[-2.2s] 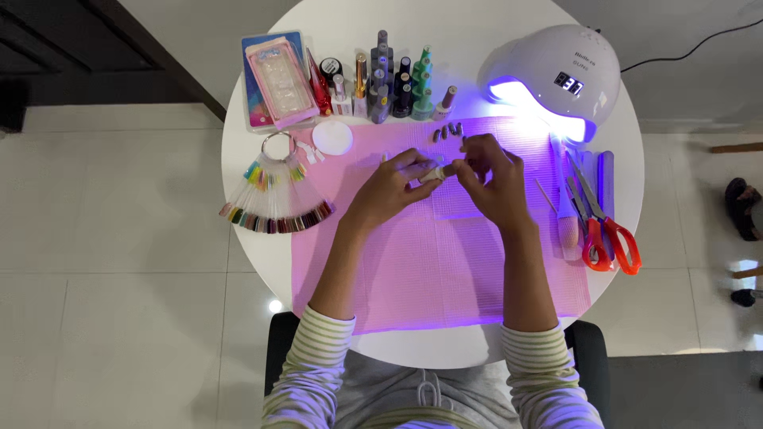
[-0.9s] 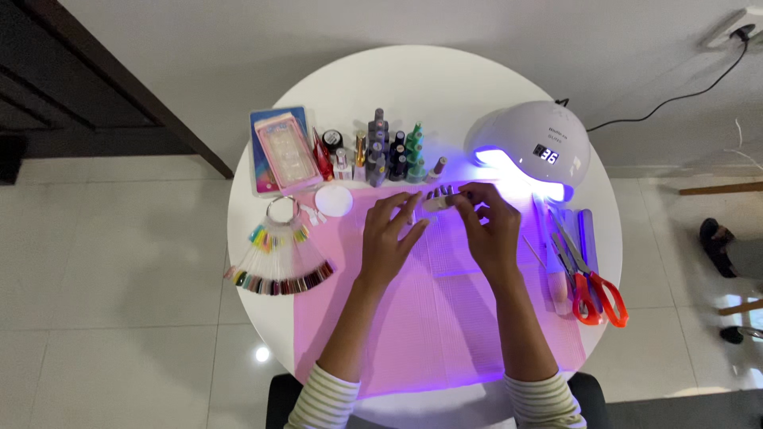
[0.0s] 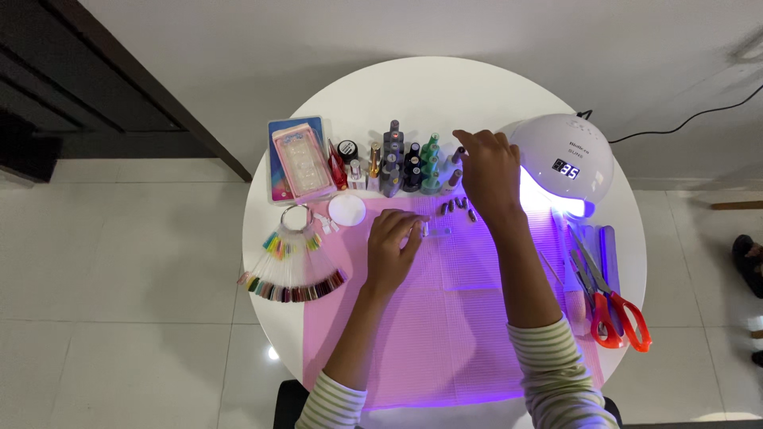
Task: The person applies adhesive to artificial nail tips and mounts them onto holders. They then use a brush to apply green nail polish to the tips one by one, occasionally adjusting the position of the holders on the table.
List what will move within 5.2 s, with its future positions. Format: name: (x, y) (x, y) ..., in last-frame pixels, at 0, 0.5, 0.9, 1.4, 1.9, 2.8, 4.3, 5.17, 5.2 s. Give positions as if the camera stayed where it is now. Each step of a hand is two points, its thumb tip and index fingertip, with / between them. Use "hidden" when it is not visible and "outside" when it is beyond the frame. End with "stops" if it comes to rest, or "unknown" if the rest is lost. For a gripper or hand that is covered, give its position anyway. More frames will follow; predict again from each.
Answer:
black polish bottle: (411, 176) (413, 180) (435, 225) (444, 237) (436, 235) (438, 242) (420, 227) (416, 223) (415, 222)
left hand: (419, 223)/(428, 220) (411, 219)/(420, 217) (441, 236)/(433, 219) (429, 239)/(444, 246) (440, 245)/(435, 238) (448, 253)/(445, 245) (424, 233)/(427, 219) (417, 228)/(423, 215) (417, 228)/(422, 215)
right hand: (469, 158)/(459, 137) (417, 182)/(413, 167) (439, 218)/(450, 214) (441, 243)/(458, 221) (449, 249)/(453, 219) (481, 223)/(475, 238) (436, 233)/(448, 228) (427, 228)/(433, 218) (425, 228)/(432, 217)

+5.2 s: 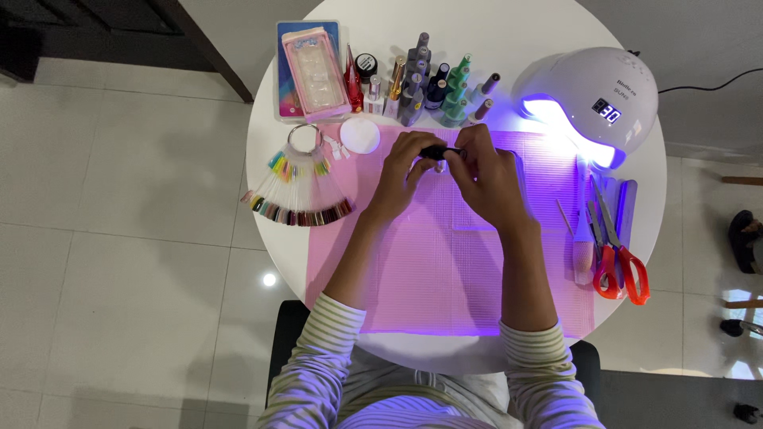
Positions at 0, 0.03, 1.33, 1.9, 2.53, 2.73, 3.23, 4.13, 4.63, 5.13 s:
black polish bottle: (438, 151) (437, 151) (438, 110) stops
black polish bottle with pale label: (436, 95) (436, 95) (436, 95) (455, 92) (458, 173) (461, 166) (460, 170) (460, 175) (462, 174) (423, 143)
left hand: (439, 157)/(447, 143) (438, 157)/(446, 143) (402, 129)/(407, 113) (425, 140)/(423, 116) (452, 164)/(461, 181) (459, 168)/(466, 177) (463, 173)/(466, 179) (463, 179)/(469, 184) (461, 182)/(462, 177) (417, 150)/(420, 131)
right hand: (451, 156)/(460, 145) (450, 155)/(460, 144) (472, 76)/(440, 72) (461, 105)/(460, 97) (472, 136)/(470, 130) (478, 153)/(480, 134) (470, 172)/(471, 150) (508, 153)/(501, 163) (479, 167)/(476, 162) (423, 143)/(420, 130)

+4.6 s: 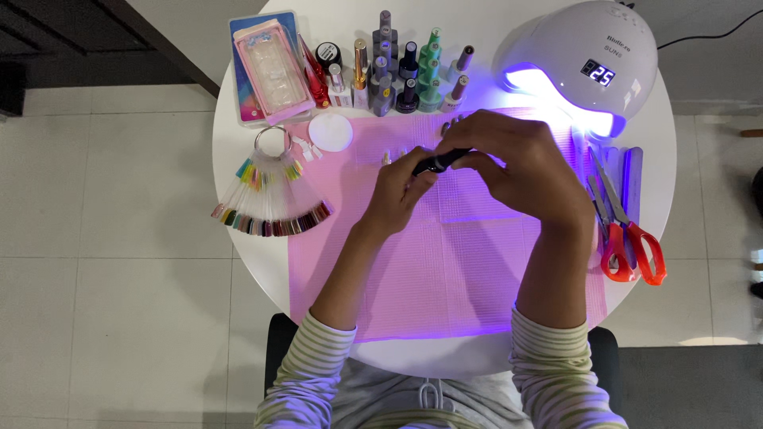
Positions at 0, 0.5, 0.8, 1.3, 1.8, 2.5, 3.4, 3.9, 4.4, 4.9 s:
black polish bottle with pale label: (433, 164) (391, 134) (383, 128) (385, 134) stops
mint green polish bottle: (430, 97) (430, 97) (430, 97) (430, 97) (430, 97) (429, 101) (433, 159) (451, 182) (456, 181) (447, 187)
left hand: (437, 173)/(440, 167) (388, 142)/(389, 121) (379, 138)/(379, 120) (385, 146)/(383, 124) (359, 154)/(368, 133) (372, 128)/(378, 115) (437, 158)/(450, 164) (440, 172)/(458, 196) (446, 174)/(466, 189) (444, 171)/(458, 191)
right hand: (447, 156)/(441, 151) (390, 135)/(384, 121) (398, 126)/(385, 105) (465, 143)/(449, 132) (447, 166)/(442, 152) (433, 98)/(440, 93) (438, 117)/(444, 121) (455, 179)/(444, 140) (462, 178)/(461, 154) (476, 159)/(473, 158)

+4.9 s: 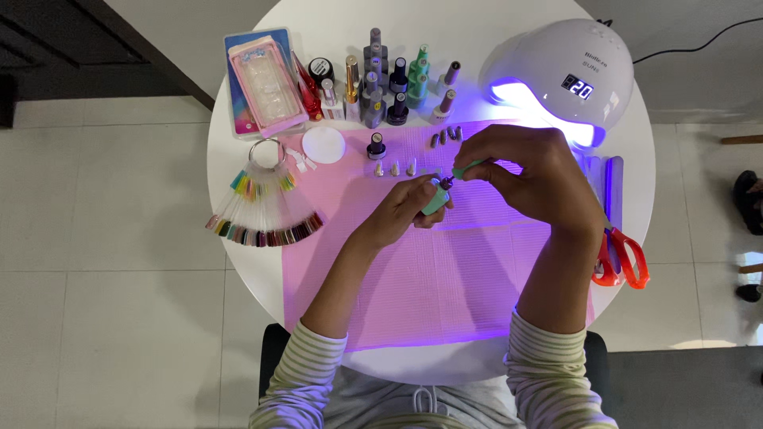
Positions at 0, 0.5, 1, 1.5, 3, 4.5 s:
mint green polish bottle: (435, 198) (442, 187) (437, 189) (436, 178) (419, 112) (420, 115)
mint green polish bottle: (417, 92) (417, 92) (417, 92) (417, 92) hidden (433, 172)
left hand: (432, 182)/(446, 202) (433, 185)/(448, 199) (442, 188)/(455, 189) (436, 180)/(446, 188) (455, 187)/(465, 177) (420, 165)/(443, 168)
right hand: (460, 171)/(457, 170) (447, 200)/(445, 149) (438, 172)/(433, 148) (460, 170)/(448, 158) (424, 89)/(418, 78) (449, 161)/(448, 151)

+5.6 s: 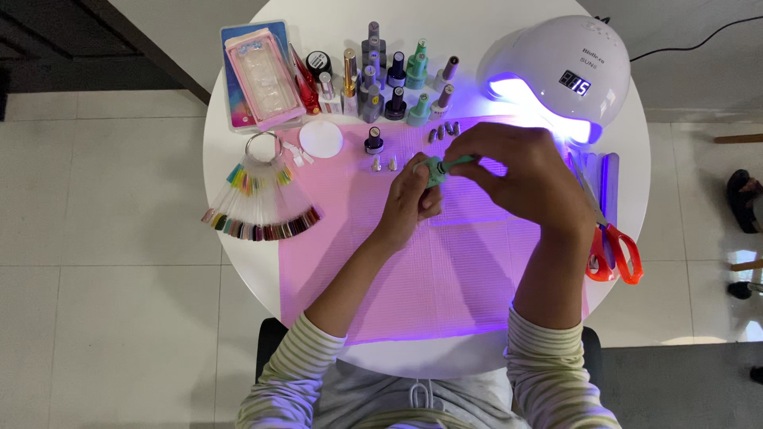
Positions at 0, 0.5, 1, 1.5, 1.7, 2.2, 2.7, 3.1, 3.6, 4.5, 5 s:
mint green polish bottle: (433, 172) (432, 172) (439, 174) (406, 158) (417, 124) (397, 142) stops
mint green polish bottle: (416, 74) (416, 74) (416, 74) (416, 74) (416, 74) (416, 74) (416, 74) (413, 72) (414, 166) (426, 166) (434, 178)
left hand: (422, 166)/(437, 173) (416, 164)/(437, 173) (427, 169)/(447, 178) (408, 176)/(408, 150) (333, 133)/(337, 114) (346, 131)/(358, 122) (342, 139)/(355, 121) (344, 140)/(361, 126) (421, 172)/(421, 148) (434, 169)/(430, 154) (418, 163)/(438, 185)
right hand: (450, 165)/(446, 164) (438, 154)/(461, 150) (442, 153)/(443, 142) (420, 149)/(428, 137) (425, 124)/(426, 118) (398, 136)/(393, 131) (435, 70)/(426, 58) (428, 70)/(423, 63) (430, 126)/(426, 119) (429, 132)/(423, 119) (435, 150)/(428, 104)

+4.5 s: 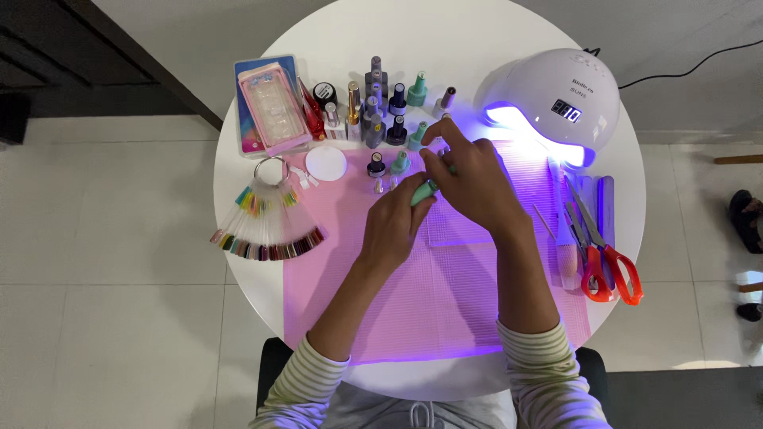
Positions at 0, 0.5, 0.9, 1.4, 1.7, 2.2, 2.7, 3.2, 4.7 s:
mint green polish bottle: (426, 191) (432, 202) (432, 203) (431, 203) (432, 206) (443, 207) (427, 196) (420, 177) (413, 113)
mint green polish bottle: (416, 92) (416, 92) (416, 92) (416, 92) (416, 92) (416, 92) (416, 92) (416, 92) (407, 183)
left hand: (433, 194)/(430, 179) (417, 188)/(437, 208) (423, 192)/(443, 209) (419, 191)/(439, 208) (423, 199)/(439, 212) (430, 200)/(447, 211) (427, 197)/(438, 201) (412, 188)/(417, 169) (415, 192)/(404, 170)
right hand: (427, 159)/(422, 148) (433, 177)/(425, 135) (444, 201)/(434, 178) (464, 183)/(460, 180) (476, 180)/(473, 184) (445, 198)/(443, 166) (428, 180)/(431, 169) (434, 162)/(448, 170) (404, 182)/(415, 175)

